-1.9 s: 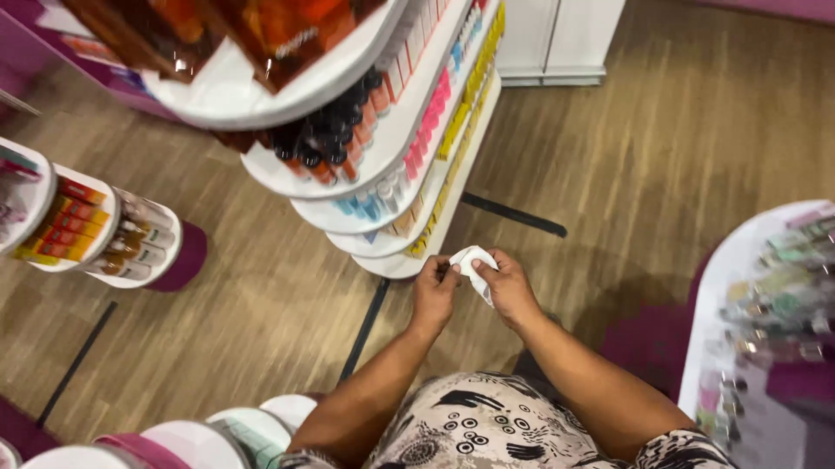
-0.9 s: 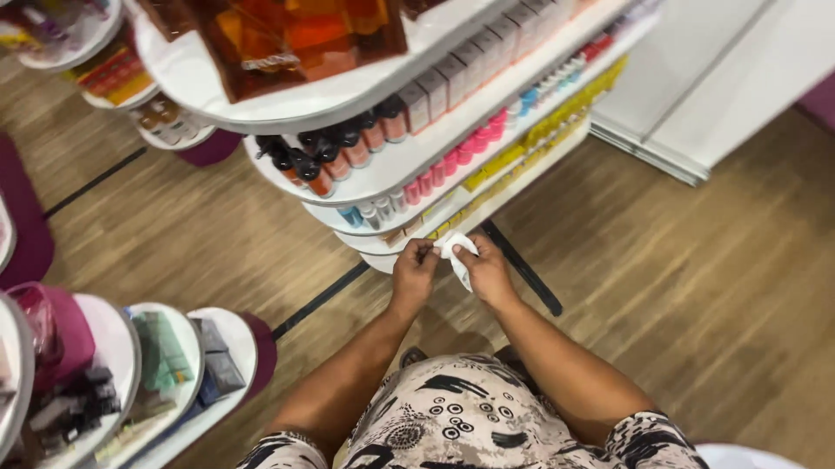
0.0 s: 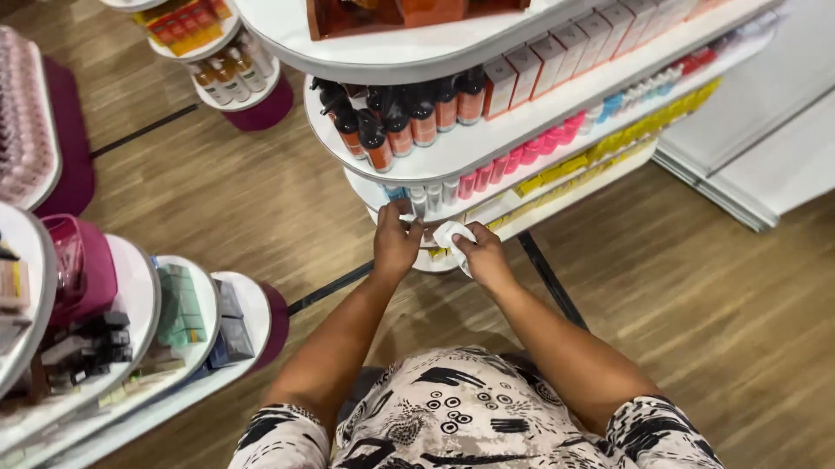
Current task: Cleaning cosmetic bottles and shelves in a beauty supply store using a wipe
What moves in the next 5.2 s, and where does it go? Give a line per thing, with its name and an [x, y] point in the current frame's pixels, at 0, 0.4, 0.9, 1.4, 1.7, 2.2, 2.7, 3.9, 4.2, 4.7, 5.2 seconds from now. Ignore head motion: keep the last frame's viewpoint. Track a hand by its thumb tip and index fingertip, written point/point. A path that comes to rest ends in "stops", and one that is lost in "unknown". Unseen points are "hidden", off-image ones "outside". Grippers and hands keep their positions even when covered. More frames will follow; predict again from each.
white wipe: [453, 240] [469, 258] [463, 262] [442, 256] [457, 258] [442, 259] [459, 249] [425, 241] [444, 248] [442, 259] [427, 252]
small white bottle with blue label: [417, 199] [419, 203] [420, 233] [420, 249] [427, 253] [434, 263] [433, 258] [418, 232] [423, 243] [425, 239] [418, 238]
left hand: [416, 223]/[407, 208] [418, 212]/[412, 188] [428, 242]/[416, 224] [423, 260]/[422, 234] [435, 265]/[421, 233] [443, 274]/[439, 255] [438, 269]/[432, 247] [420, 228]/[412, 221] [412, 223]/[409, 219] [415, 228]/[413, 223] [423, 230]/[413, 227]
right hand: [449, 237]/[450, 236] [463, 249]/[465, 251] [459, 256]/[462, 254] [428, 254]/[431, 250] [439, 255]/[447, 250] [435, 262]/[442, 256] [451, 253]/[455, 245] [417, 265]/[422, 231] [426, 270]/[433, 247] [434, 275]/[439, 240] [418, 272]/[423, 230]

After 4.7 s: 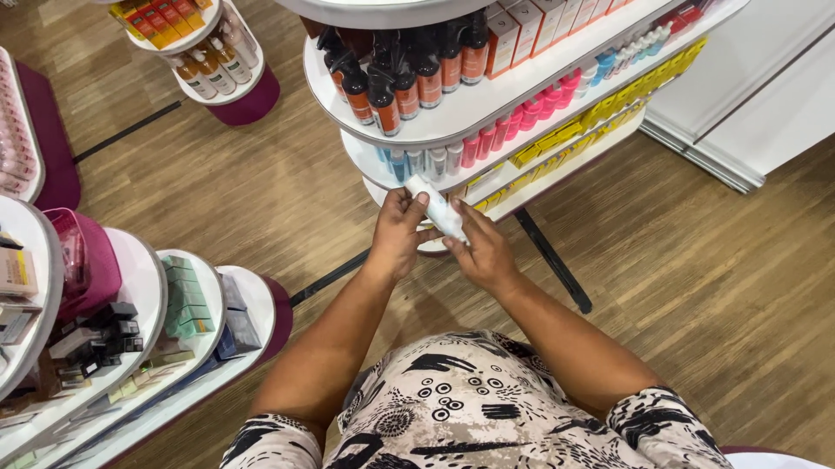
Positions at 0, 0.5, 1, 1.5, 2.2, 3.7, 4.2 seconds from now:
left hand: [426, 192]/[422, 190] [435, 193]/[423, 193] [433, 191]/[420, 192] [410, 193]/[404, 195] [428, 207]/[423, 195] [418, 214]/[415, 186] [413, 207]/[404, 191]
right hand: [448, 236]/[450, 202] [432, 234]/[435, 192] [449, 232]/[443, 207] [462, 238]/[450, 218] [455, 226]/[455, 213] [456, 231]/[449, 209] [456, 224]/[448, 209]

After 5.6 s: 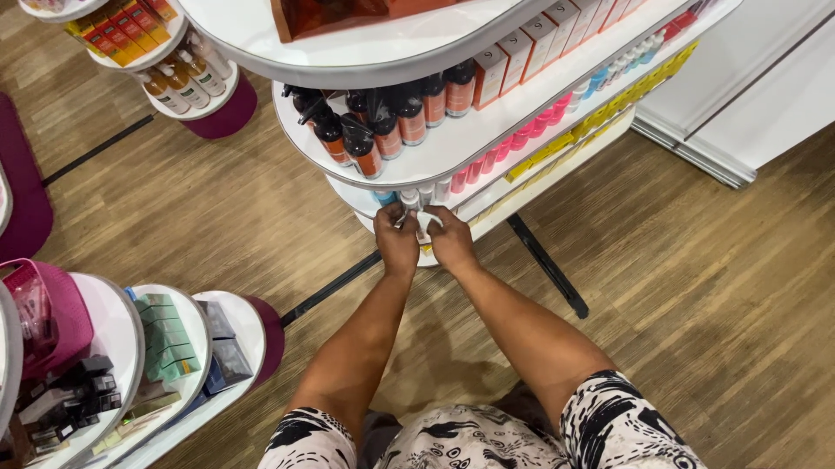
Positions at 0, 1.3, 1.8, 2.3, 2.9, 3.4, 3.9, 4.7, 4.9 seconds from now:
white wipe: [429, 220] [463, 238] [517, 222] [485, 224] [480, 234] [488, 234] [480, 246] [472, 282] [485, 269]
small white bottle with blue label: [427, 194] [444, 236] [468, 245] [461, 260] [463, 261] [468, 260] [461, 252] [449, 236] [456, 240]
left hand: [412, 213]/[399, 208] [443, 245]/[434, 221] [464, 264]/[453, 240] [468, 279]/[451, 252] [470, 280]/[458, 259] [465, 283]/[460, 250] [453, 266]/[457, 242] [450, 261]/[440, 231] [459, 264]/[454, 234]
right hand: [432, 225]/[424, 210] [457, 246]/[456, 223] [509, 220]/[513, 206] [486, 237]/[484, 219] [485, 263]/[472, 239] [496, 234]/[496, 210] [473, 254]/[477, 249] [470, 272]/[475, 261] [475, 268]/[481, 257]

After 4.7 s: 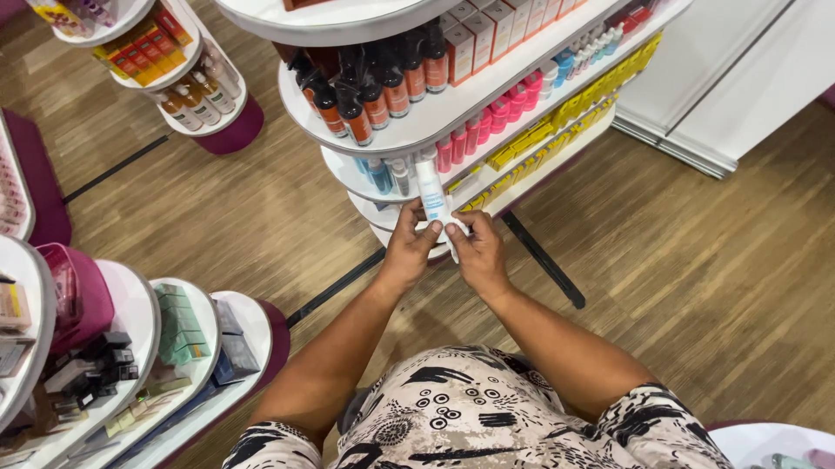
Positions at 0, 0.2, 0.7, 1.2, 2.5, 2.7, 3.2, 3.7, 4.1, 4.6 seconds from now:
white wipe: [454, 236] [464, 221] [455, 235] [449, 196] [446, 204] [438, 198] [435, 192] [434, 193] [435, 200] [428, 207]
small white bottle with blue label: [432, 195] [439, 200] [419, 202] [433, 206] [424, 183] [419, 183] [417, 170] stops
left hand: [435, 223]/[426, 198] [444, 226]/[439, 201] [430, 218]/[424, 202] [433, 224]/[436, 200] [438, 199]/[419, 184] [428, 195]/[413, 185] [426, 196]/[417, 192] [427, 196]/[421, 188] [431, 203]/[423, 196] [387, 198]/[380, 193]
right hand: [451, 226]/[456, 217] [455, 221]/[460, 212] [448, 229]/[451, 220] [444, 200]/[443, 188] [439, 198]/[435, 191] [433, 195]/[429, 188] [429, 192]/[428, 180] [430, 193]/[429, 185] [432, 200]/[431, 191] [422, 206]/[420, 201]

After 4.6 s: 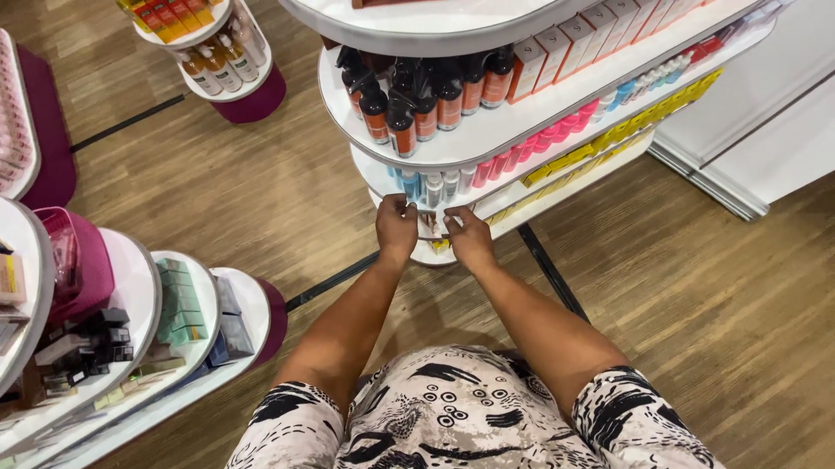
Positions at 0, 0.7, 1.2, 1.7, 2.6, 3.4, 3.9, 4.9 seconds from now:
white wipe: [453, 221] [465, 201] [474, 185] [485, 217] [479, 252] [478, 248] [480, 252] [495, 240]
small white bottle with pink label: [467, 179] [467, 177] [470, 180] [474, 227] [466, 221] [466, 215] [470, 230] [481, 243]
left hand: [411, 206]/[404, 198] [430, 223]/[428, 219] [446, 228]/[444, 223] [478, 242]/[468, 220] [468, 244]/[466, 219] [479, 249]/[468, 220] [468, 251]/[471, 227] [474, 258]/[473, 236]
right hand: [448, 219]/[445, 214] [472, 192]/[468, 167] [478, 198]/[477, 180] [485, 210]/[487, 184] [488, 254]/[479, 237] [491, 249]/[496, 251] [483, 264]/[484, 270] [491, 249]/[497, 228]

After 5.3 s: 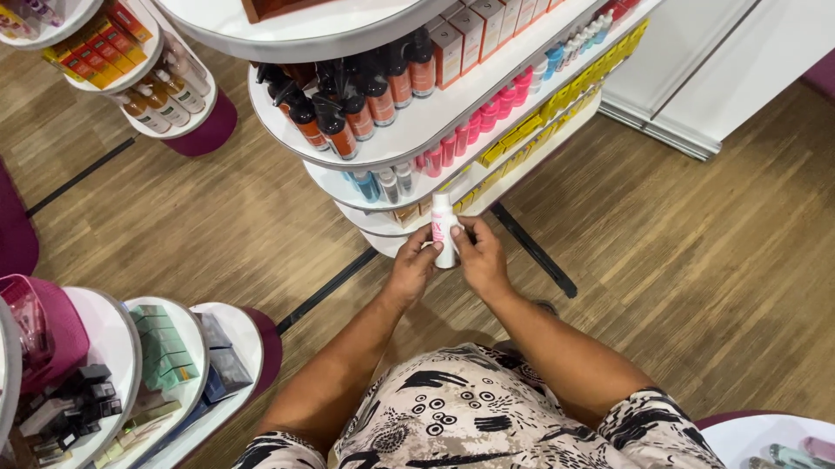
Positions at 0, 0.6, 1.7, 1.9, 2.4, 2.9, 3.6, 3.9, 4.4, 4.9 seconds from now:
white wipe: [459, 228] [468, 222] [466, 216] [461, 221] [454, 220] [450, 221] [445, 214] [439, 209] stops
small white bottle with pink label: [444, 231] [452, 234] [452, 234] [450, 235] [432, 193] [433, 201] [429, 185] [427, 180] [419, 176] [419, 176]
left hand: [443, 243]/[444, 219] [444, 246]/[448, 223] [454, 256]/[442, 220] [457, 256]/[442, 227] [449, 208]/[427, 196] [443, 204]/[428, 191] [432, 201]/[421, 195] [426, 205]/[421, 194] [430, 207]/[429, 187] [430, 217]/[428, 196]
right hand: [456, 229]/[455, 220] [462, 220]/[463, 212] [463, 217]/[464, 217] [462, 220]/[462, 219] [455, 215]/[455, 216] [448, 213]/[454, 216] [443, 206]/[447, 209] [438, 203]/[441, 205] [429, 200]/[433, 202] [431, 203]/[433, 206]

